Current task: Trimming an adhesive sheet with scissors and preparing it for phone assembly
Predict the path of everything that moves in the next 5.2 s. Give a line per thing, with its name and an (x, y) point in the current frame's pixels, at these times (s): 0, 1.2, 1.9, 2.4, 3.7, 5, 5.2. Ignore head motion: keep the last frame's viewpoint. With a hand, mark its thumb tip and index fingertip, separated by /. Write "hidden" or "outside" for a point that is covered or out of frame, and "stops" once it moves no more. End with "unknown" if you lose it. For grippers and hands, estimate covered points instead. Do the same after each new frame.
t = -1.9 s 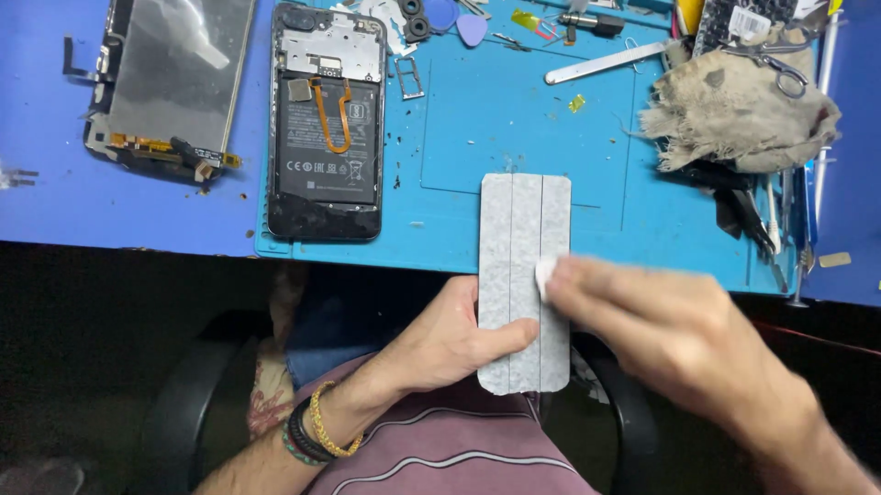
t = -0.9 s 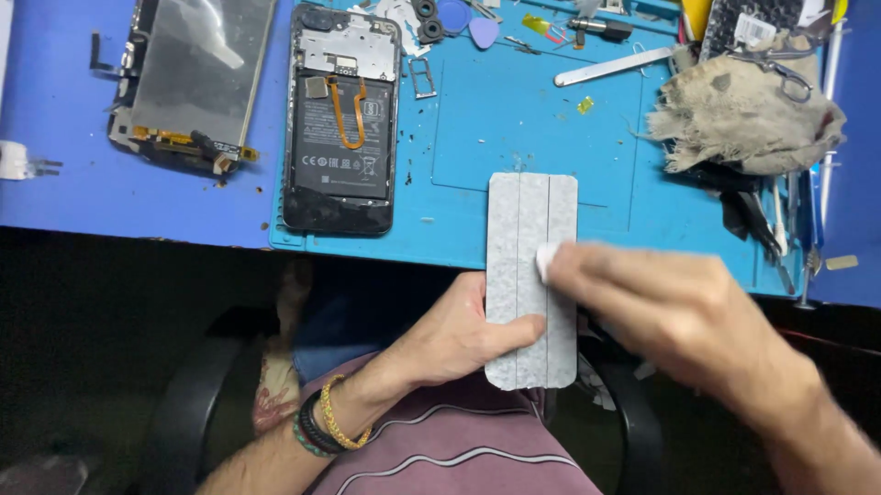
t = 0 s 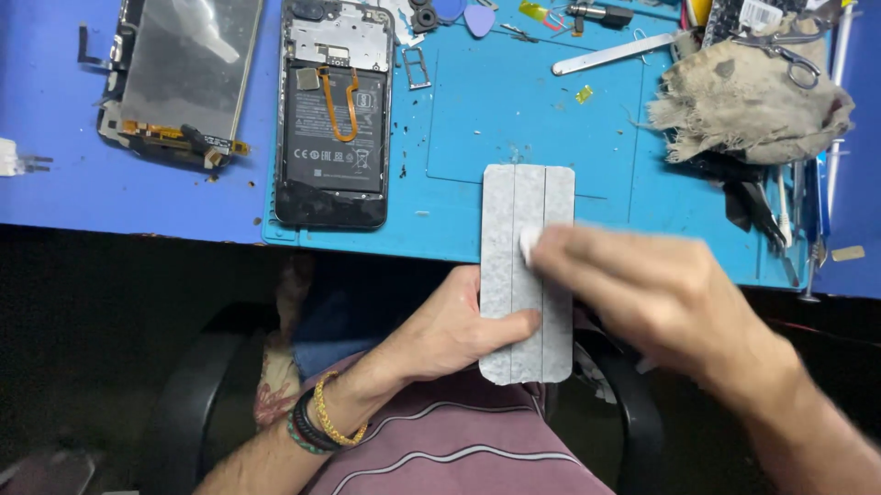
grey-white lined adhesive sheet: (527, 274) (522, 275) (523, 277) (521, 273) (551, 284) (543, 268) (542, 272)
small white plastic pick: (531, 243) (494, 217) (518, 201) (510, 190) (543, 294) (507, 273) (508, 226)
left hand: (532, 315)/(542, 305) (528, 316)/(541, 299) (533, 318)/(529, 310) (533, 323)/(522, 315) (553, 323)/(565, 314) (546, 318)/(518, 333) (530, 319)/(514, 329)
right hand: (572, 265)/(540, 241) (540, 250)/(507, 226) (559, 255)/(523, 228) (545, 241)/(516, 220) (589, 337)/(553, 300) (555, 304)/(517, 268) (542, 274)/(512, 244)

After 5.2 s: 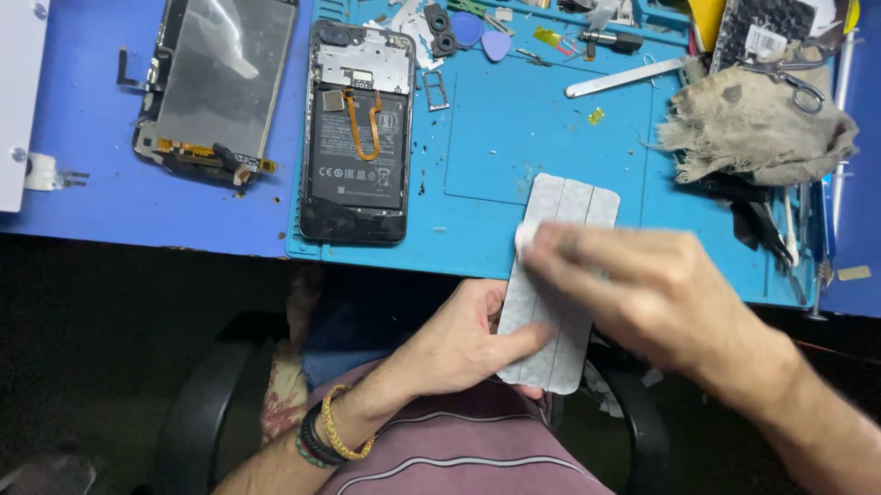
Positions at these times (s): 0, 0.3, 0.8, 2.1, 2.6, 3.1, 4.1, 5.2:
small white plastic pick: (527, 238) (524, 239) (533, 186) (508, 296) (525, 253) (565, 181) (567, 278) (587, 276)
left hand: (545, 329)/(530, 338) (550, 327)/(531, 338) (558, 327)/(548, 342) (551, 329)/(534, 337) (545, 333)/(530, 338) (558, 340)/(556, 330) stops
right hand: (559, 285)/(530, 255) (562, 285)/(531, 255) (567, 235)/(536, 217) (552, 318)/(526, 278) (564, 286)/(534, 260) (590, 236)/(564, 219) (596, 314)/(577, 282) (623, 310)/(596, 282)

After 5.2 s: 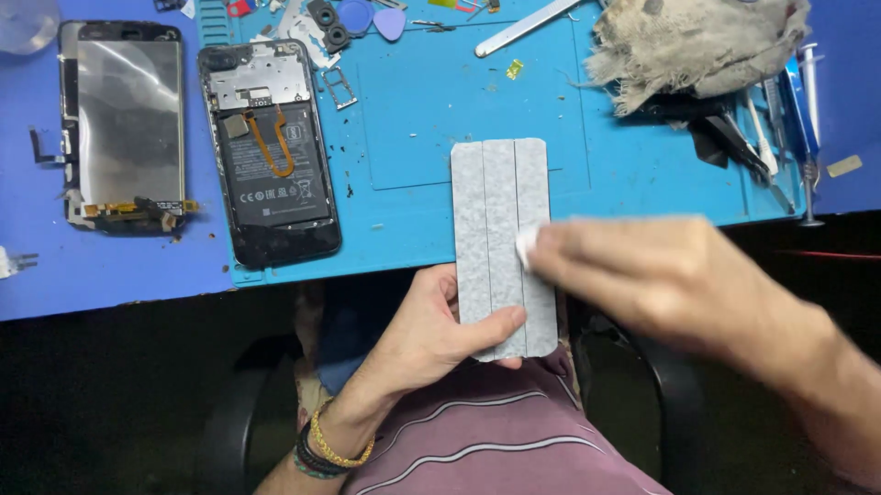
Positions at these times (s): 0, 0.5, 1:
small white plastic pick: (527, 245) (530, 186) (616, 262)
right hand: (571, 272)/(537, 249) (581, 211)/(538, 200) (666, 242)/(633, 236)

